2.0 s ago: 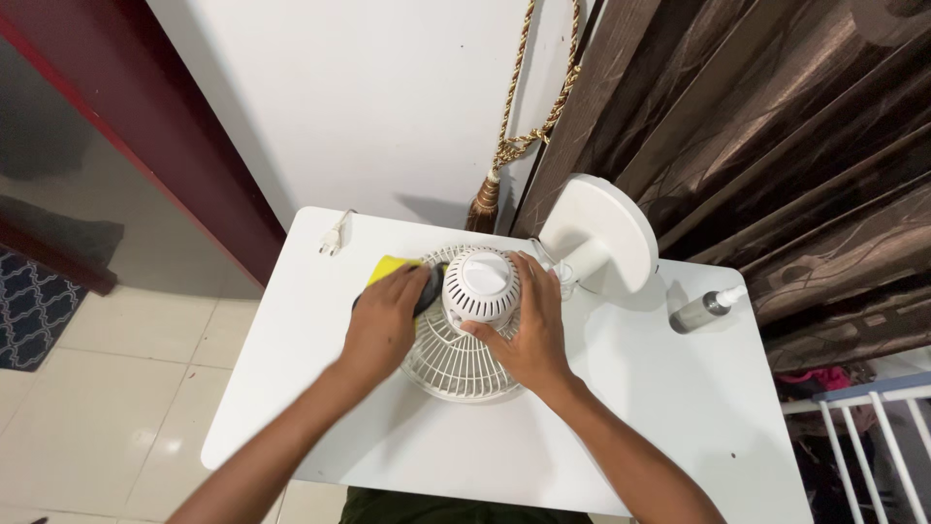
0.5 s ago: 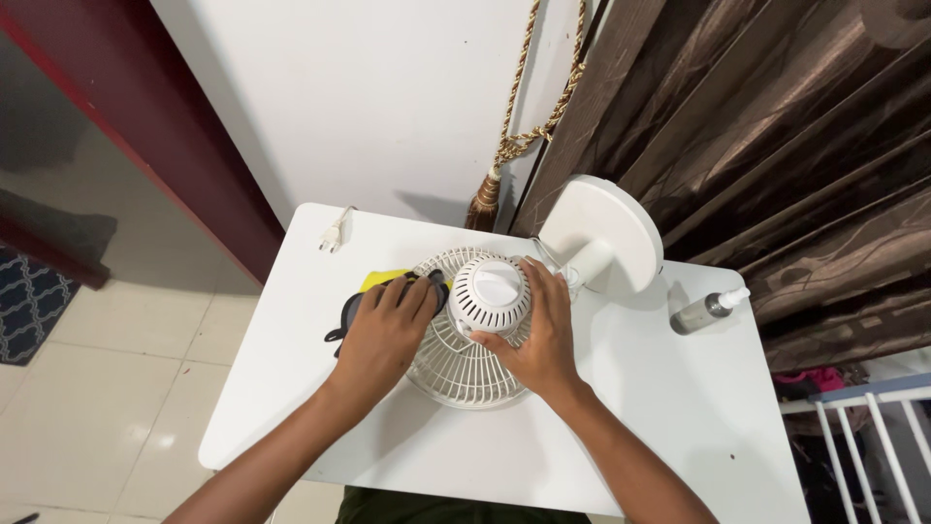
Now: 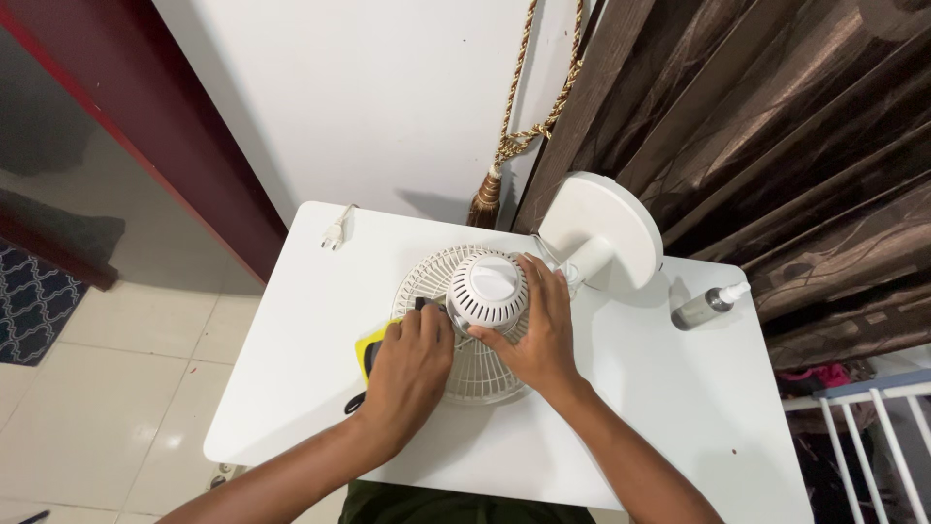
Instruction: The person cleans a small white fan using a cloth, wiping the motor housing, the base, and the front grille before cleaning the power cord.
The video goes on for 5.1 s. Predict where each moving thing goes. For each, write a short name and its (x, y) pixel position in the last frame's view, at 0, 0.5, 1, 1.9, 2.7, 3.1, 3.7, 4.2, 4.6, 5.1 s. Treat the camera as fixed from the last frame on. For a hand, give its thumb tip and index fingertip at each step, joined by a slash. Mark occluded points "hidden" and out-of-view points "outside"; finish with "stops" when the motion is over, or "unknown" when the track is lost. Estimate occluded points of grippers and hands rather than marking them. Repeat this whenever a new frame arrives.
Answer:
small white desk fan: (496, 300) (498, 301) (498, 300) (496, 299) (515, 279) (515, 279) (492, 305) stops
yellow and grey cloth: (383, 349) (411, 379) (424, 260) (418, 346) (461, 325) (509, 288) (526, 283) (522, 368) (566, 255) (516, 274)
left hand: (425, 356)/(431, 333) (434, 369)/(448, 337) (419, 276)/(427, 230) (419, 376)/(431, 337) (434, 290)/(436, 261) (473, 263)/(475, 222) (483, 348)/(455, 260) stops
right hand: (470, 333)/(524, 259) (470, 336)/(525, 259) (472, 335)/(525, 259) (471, 334)/(525, 260) (507, 371)/(535, 250) (513, 313)/(516, 260) (551, 329)/(536, 266) (555, 418)/(516, 364) (599, 292)/(583, 221) (535, 317)/(520, 251)

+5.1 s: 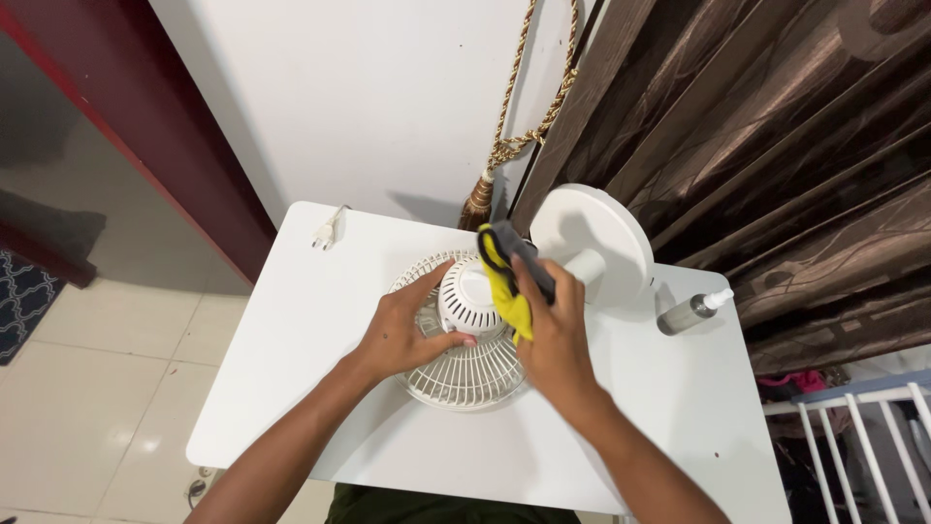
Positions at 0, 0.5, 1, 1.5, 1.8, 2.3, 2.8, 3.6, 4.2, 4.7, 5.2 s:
yellow and grey cloth: (511, 277) (522, 357) (541, 385) (517, 355) (498, 383) (561, 298) (515, 359) (496, 241) (512, 330) (510, 366) (401, 249)
left hand: (473, 348)/(450, 261) (474, 349)/(452, 262) (474, 346)/(452, 262) (473, 346)/(452, 264) (475, 349)/(456, 263) (475, 345)/(453, 260) (471, 340)/(451, 257) (469, 347)/(457, 260) (465, 337)/(446, 255) (453, 330)/(441, 237) (392, 258)/(401, 231)
right hand: (528, 319)/(515, 255) (536, 406)/(520, 348) (562, 412)/(537, 368) (512, 397)/(522, 341) (507, 430)/(494, 377) (543, 316)/(588, 257) (506, 399)/(513, 346) (500, 264)/(499, 206) (514, 369)/(518, 318) (506, 390)/(505, 328) (468, 316)/(509, 226)

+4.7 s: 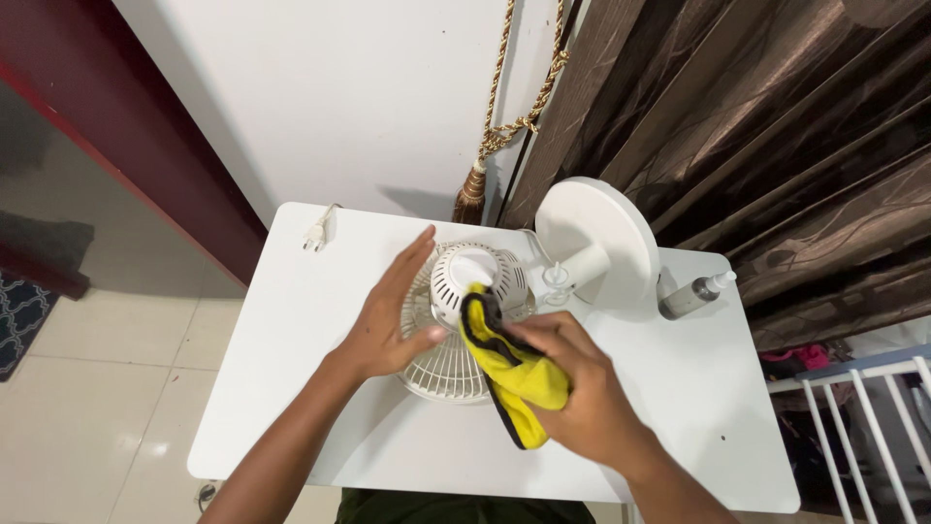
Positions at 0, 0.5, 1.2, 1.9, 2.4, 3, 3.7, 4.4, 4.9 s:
small white desk fan: (480, 290) (482, 299) (477, 292) (468, 269) (468, 268) (469, 266) (467, 264) (471, 275) (471, 283)
yellow and grey cloth: (511, 367) (392, 250) (386, 304) (421, 350) (379, 308) (423, 338) (418, 330) (402, 320) (418, 324)
left hand: (450, 331)/(433, 235) (384, 260)/(391, 232) (362, 345)/(384, 308) (424, 392)/(455, 355) (360, 347)/(381, 295) (447, 374)/(454, 328) (423, 370)/(448, 328) (404, 366)/(426, 315) (391, 365)/(417, 308)
right hand: (508, 391)/(503, 328) (464, 317)/(503, 222) (445, 335)/(482, 240) (430, 294)/(483, 213) (500, 306)/(525, 224) (490, 304)/(510, 261) (640, 274)/(613, 223) (605, 320)/(589, 295) (570, 365)/(564, 346)

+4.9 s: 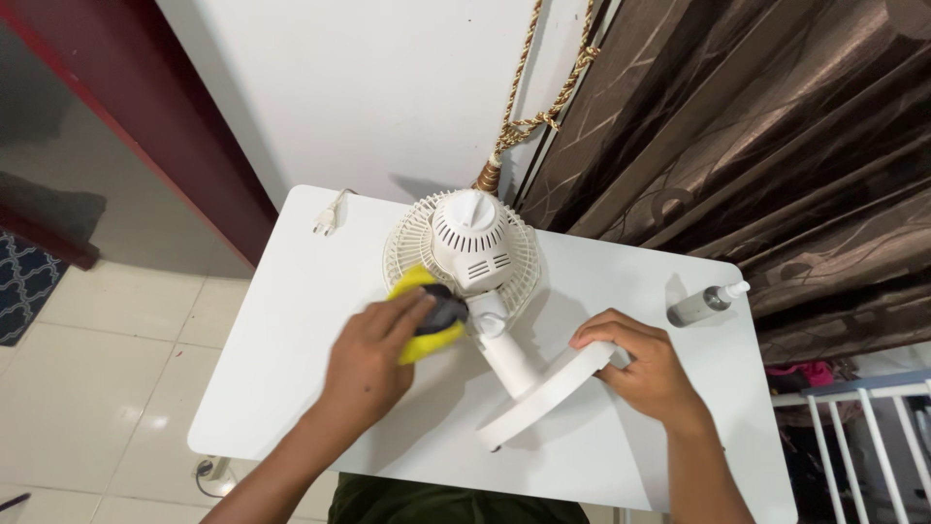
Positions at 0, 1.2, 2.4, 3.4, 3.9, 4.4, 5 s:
small white desk fan: (483, 277) (481, 256) (482, 271) (477, 270) (486, 274) stops
yellow and grey cloth: (428, 314) (494, 307) (535, 299) (533, 274) (511, 204) (524, 275) (520, 216)
left hand: (398, 354)/(427, 299) (466, 334)/(495, 295) (484, 258)/(452, 187) stops
right hand: (579, 364)/(574, 344) (584, 367)/(568, 255) (569, 309)/(524, 277) (564, 302)/(527, 265) (556, 230)/(530, 161) (536, 305)/(515, 263) (536, 247)/(526, 202)

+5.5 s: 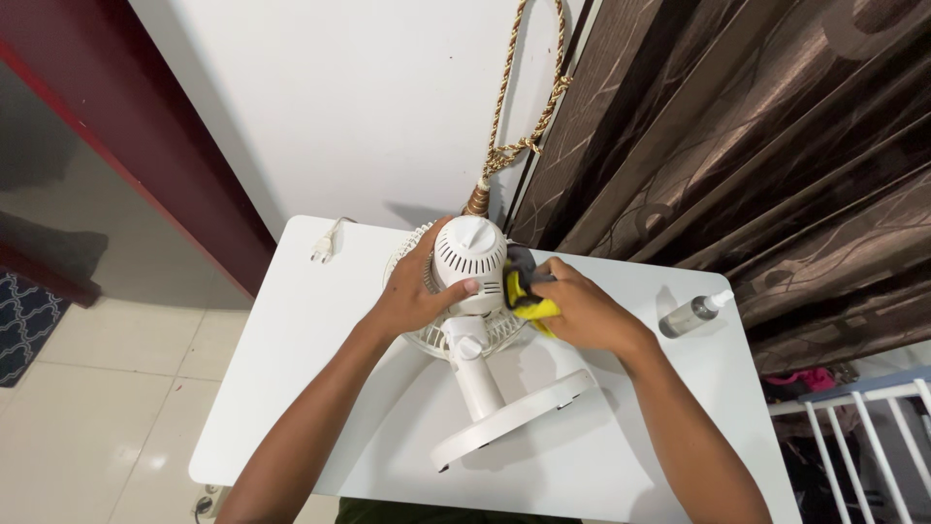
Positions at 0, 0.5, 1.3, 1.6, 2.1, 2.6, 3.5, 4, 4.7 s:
small white desk fan: (471, 301) (467, 302) (461, 301) (462, 307) (459, 316) (457, 314) (453, 335) stops
yellow and grey cloth: (528, 290) (466, 225) (475, 210) (443, 241) (452, 249) (432, 251) (434, 244) (448, 264) (439, 261)
left hand: (474, 286)/(449, 218) (475, 292)/(454, 232) (464, 312)/(451, 233) (382, 233)/(377, 190) (411, 293)/(416, 246) (443, 287)/(411, 242) (369, 237)/(386, 227) (433, 276)/(424, 252) (409, 264)/(413, 238)
right hand: (541, 320)/(535, 301) (504, 255)/(471, 224) (521, 247)/(477, 205) (482, 274)/(433, 232) (449, 316)/(504, 179) (449, 311)/(469, 203) (505, 234)/(498, 198) (476, 271)/(501, 180) (500, 247)/(526, 177)

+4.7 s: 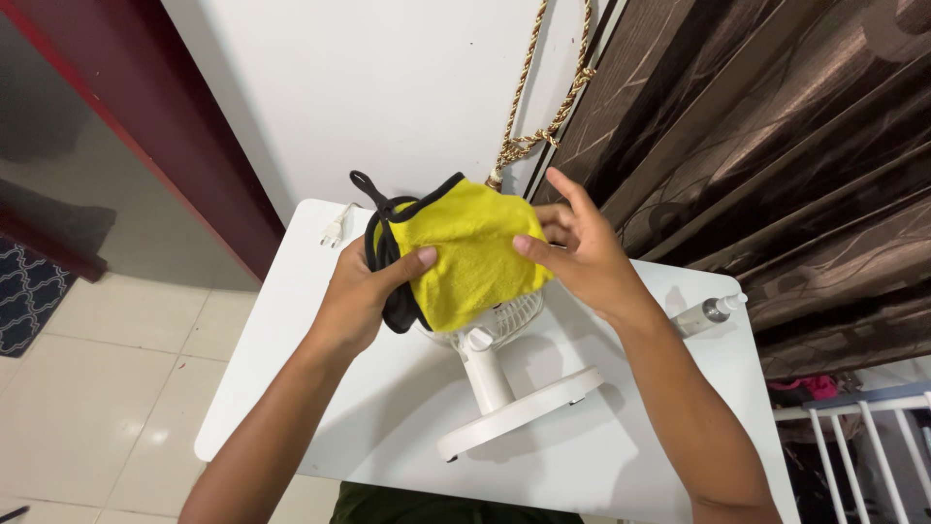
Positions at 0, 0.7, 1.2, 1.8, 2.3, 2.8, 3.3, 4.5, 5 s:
yellow and grey cloth: (457, 252) (451, 258) (446, 264) (454, 301) (485, 211) (482, 279) (479, 273) (478, 281) (491, 293)
left hand: (427, 254)/(431, 227) (427, 238)/(441, 210) (397, 208)/(424, 195) (456, 270)/(472, 253) (453, 199)/(466, 154) (448, 315)/(454, 281) (463, 253)/(425, 208) (467, 247)/(488, 247) (445, 301)/(472, 239)
right hand: (519, 239)/(548, 170) (467, 288)/(466, 247) (504, 311)/(507, 176) (495, 296)/(472, 241) (510, 192)/(534, 166) (521, 300)/(514, 271) (513, 256)/(559, 194) (482, 301)/(488, 252) (508, 300)/(486, 267)

